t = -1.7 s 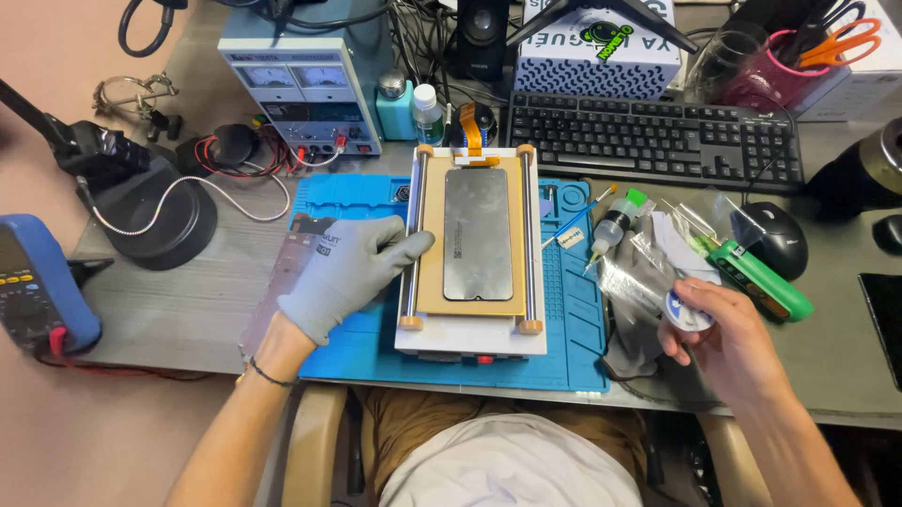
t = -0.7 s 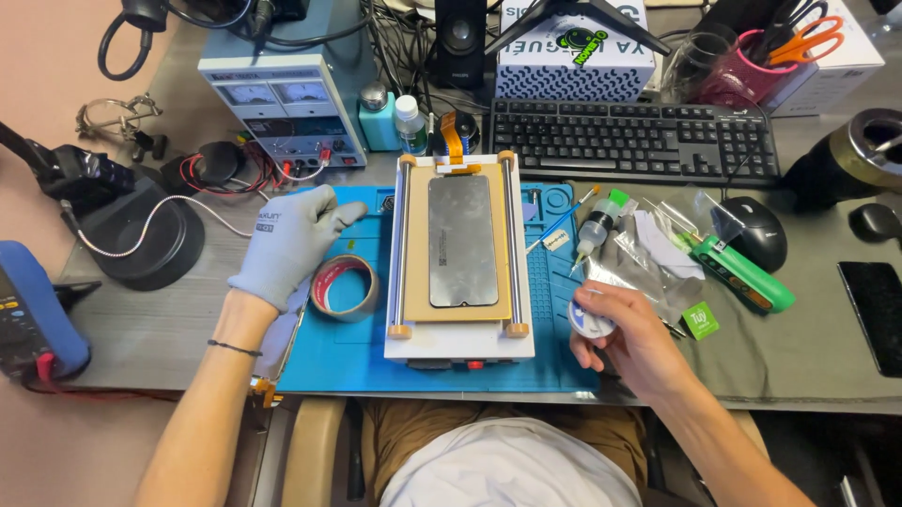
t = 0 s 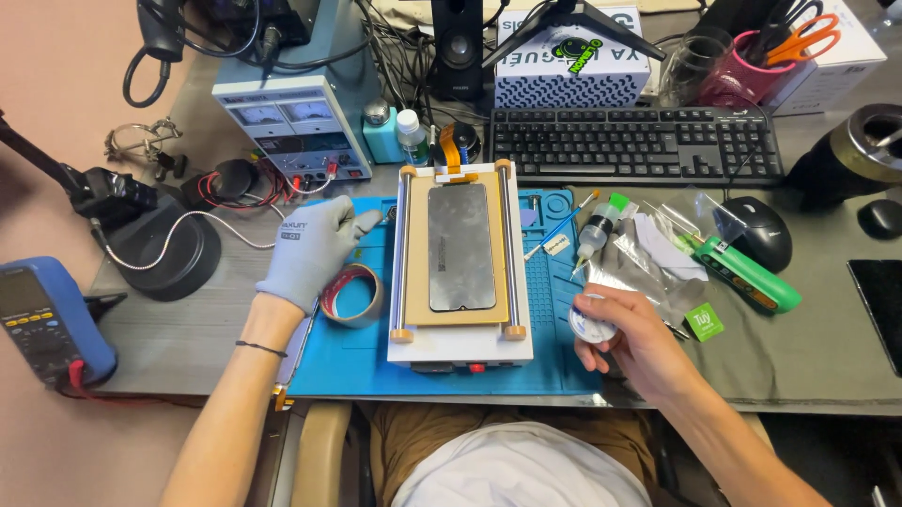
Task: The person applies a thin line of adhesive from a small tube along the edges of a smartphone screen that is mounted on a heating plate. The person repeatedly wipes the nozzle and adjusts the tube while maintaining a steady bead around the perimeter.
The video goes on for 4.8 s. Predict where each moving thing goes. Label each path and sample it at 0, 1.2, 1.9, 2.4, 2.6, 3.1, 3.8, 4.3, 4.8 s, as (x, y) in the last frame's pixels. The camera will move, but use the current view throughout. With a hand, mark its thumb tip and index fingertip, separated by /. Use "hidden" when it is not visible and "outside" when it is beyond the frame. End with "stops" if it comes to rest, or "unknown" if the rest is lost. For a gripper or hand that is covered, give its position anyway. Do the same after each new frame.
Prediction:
small white and blue wire spool: (592, 324) (657, 364) (596, 328) (540, 293) (536, 293) (572, 307) (656, 334) (633, 295) (584, 263)
left hand: (364, 223)/(345, 233) (406, 234)/(357, 247) (375, 205)/(349, 212) (341, 182)/(326, 187) (340, 188)/(322, 194) (355, 219)/(334, 229) (398, 227)/(366, 247) (381, 231)/(354, 243) (341, 239)/(316, 252)
right hand: (578, 297)/(579, 329) (644, 340)/(668, 378) (582, 305)/(584, 332) (526, 274)/(530, 301) (523, 273)/(527, 302) (560, 288)/(565, 315) (642, 316)/(656, 345) (622, 274)/(624, 299) (569, 244)/(575, 271)

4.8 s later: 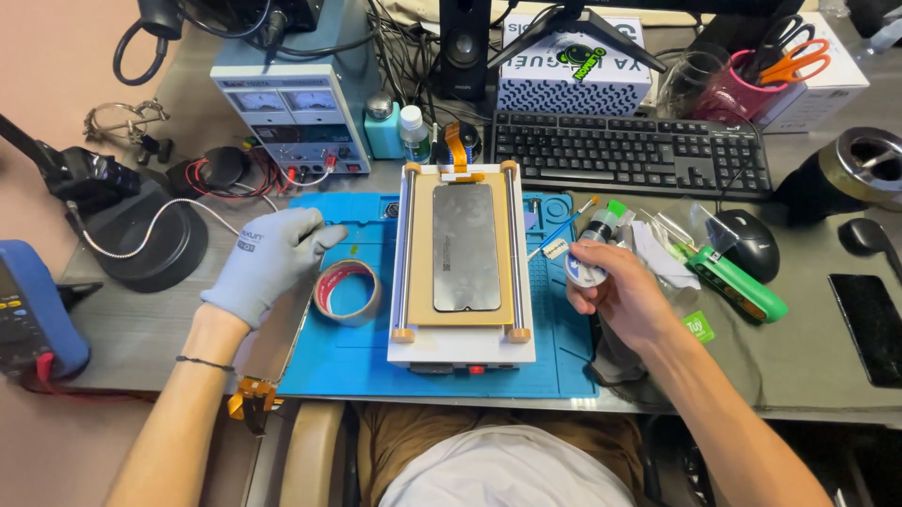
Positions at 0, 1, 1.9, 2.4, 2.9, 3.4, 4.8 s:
small white and blue wire spool: (585, 268) (577, 211) (626, 186) (631, 187) (606, 186) (576, 203) (556, 225)
left hand: (338, 234)/(312, 246) (344, 266)/(319, 274) (416, 256)/(382, 280) (408, 256)/(388, 282) (397, 272)/(365, 303) (349, 313)/(331, 327) (303, 327)/(271, 355)
right hand: (572, 248)/(576, 275) (559, 192)/(571, 218) (614, 166)/(616, 186) (620, 164)/(622, 190) (592, 166)/(594, 186) (560, 184)/(563, 205) (539, 209)/(553, 233)

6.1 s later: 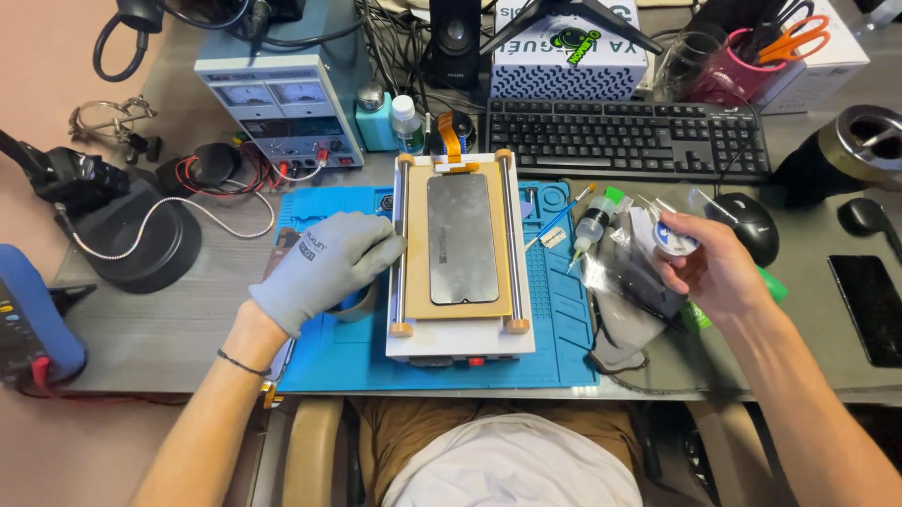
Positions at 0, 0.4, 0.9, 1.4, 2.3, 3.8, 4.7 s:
small white and blue wire spool: (674, 238) (657, 256) (604, 266) (558, 270) (587, 286) (604, 293) (620, 282)
left hand: (396, 242)/(366, 263) (379, 233)/(348, 250) (332, 214)/(319, 223) (294, 197)/(287, 204) (322, 205)/(307, 211) (340, 227)/(336, 251) (348, 223)/(342, 255)
right hand: (662, 216)/(675, 246) (644, 235)/(655, 265) (594, 244)/(595, 269) (546, 249)/(545, 272) (573, 262)/(575, 289) (606, 274)/(592, 274) (616, 255)/(607, 260)

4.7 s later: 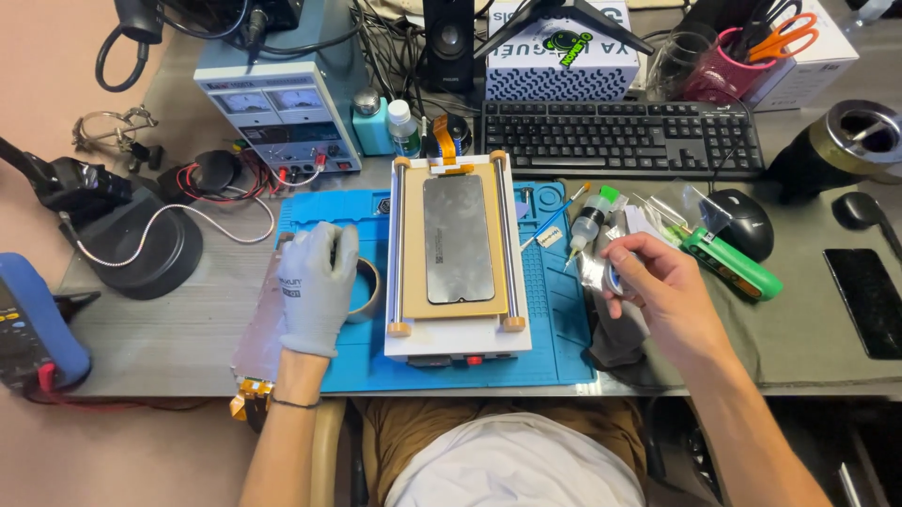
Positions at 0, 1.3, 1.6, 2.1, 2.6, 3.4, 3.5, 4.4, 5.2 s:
small white and blue wire spool: (617, 277) (569, 285) (541, 269) (575, 275) (658, 300) (683, 316) (673, 310) (558, 249) (584, 213)
left hand: (348, 225)/(343, 256) (335, 176)/(308, 192) (318, 171)/(291, 187) (342, 181)/(318, 193) (387, 206)/(357, 229) (395, 209)/(362, 234) (388, 208)/(353, 234) (291, 259)/(268, 284) (320, 277)/(285, 309)
right hand: (612, 251)/(603, 256) (551, 257)/(546, 255) (524, 239)/(515, 244) (561, 245)/(551, 248) (647, 266)/(634, 272) (672, 283)/(660, 286) (662, 278)/(650, 279) (541, 219)/(534, 226) (565, 182)/(580, 189)

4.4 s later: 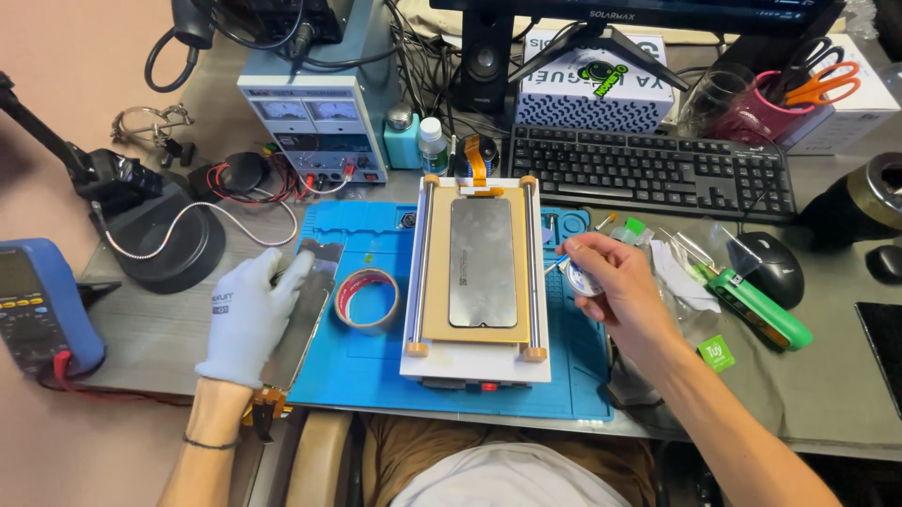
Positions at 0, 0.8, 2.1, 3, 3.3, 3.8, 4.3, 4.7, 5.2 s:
small white and blue wire spool: (582, 277) (612, 243) (671, 202) (585, 197) (581, 201) (583, 212) (596, 223) (599, 225) (601, 229)
left hand: (311, 264)/(287, 288) (340, 285)/(302, 314) (423, 267)/(384, 291) (307, 337)/(286, 366) (280, 329)/(292, 367) (305, 255)/(325, 234) (355, 279)/(357, 287) (353, 286)/(311, 333) (329, 261)/(362, 261)
right hand: (568, 246)/(559, 252) (595, 211)/(609, 219) (661, 173)/(667, 181) (573, 169)/(581, 182) (571, 172)/(577, 185) (573, 183)/(579, 195) (590, 193)/(588, 200) (590, 194)/(595, 208) (590, 200)/(594, 210)

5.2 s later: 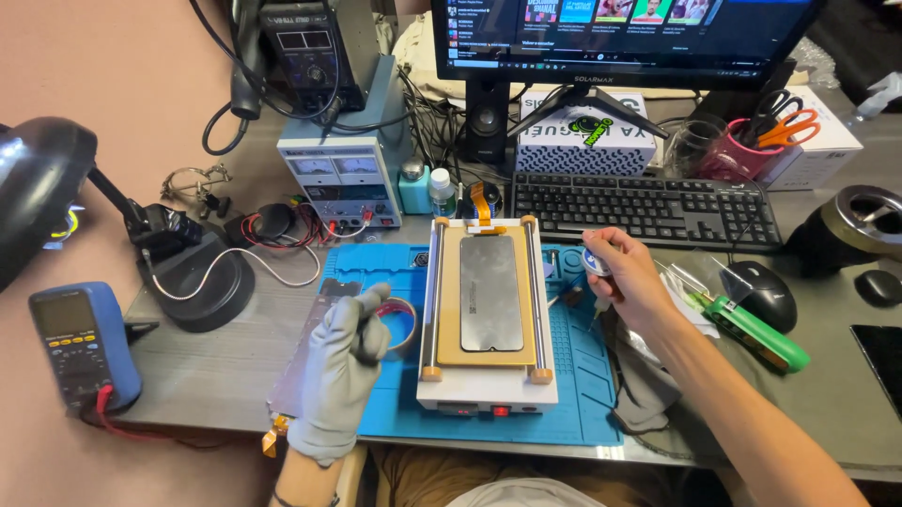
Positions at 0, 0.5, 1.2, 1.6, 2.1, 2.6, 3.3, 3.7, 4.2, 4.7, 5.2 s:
small white and blue wire spool: (596, 262) (598, 265) (598, 266) (598, 267) (586, 288) (559, 304) (566, 310) (580, 311) (583, 311) (599, 312) (614, 317)
left hand: (351, 296)/(380, 296) (414, 305)/(421, 278) (426, 290)/(435, 270) (425, 273)/(439, 291) (434, 273)/(412, 305) (404, 258)/(377, 288) (395, 272)/(375, 277) (405, 240)/(399, 280) (389, 228)/(375, 282) (381, 224)/(363, 277) (398, 240)/(377, 296)
right hand: (584, 236)/(589, 245) (589, 239)/(589, 243) (588, 238)/(588, 244) (589, 241)/(590, 247) (573, 260)/(576, 263) (542, 277)/(547, 281) (549, 288)/(548, 296) (563, 289)/(557, 303) (566, 290)/(560, 303) (584, 295)/(579, 306) (596, 301)/(583, 309)

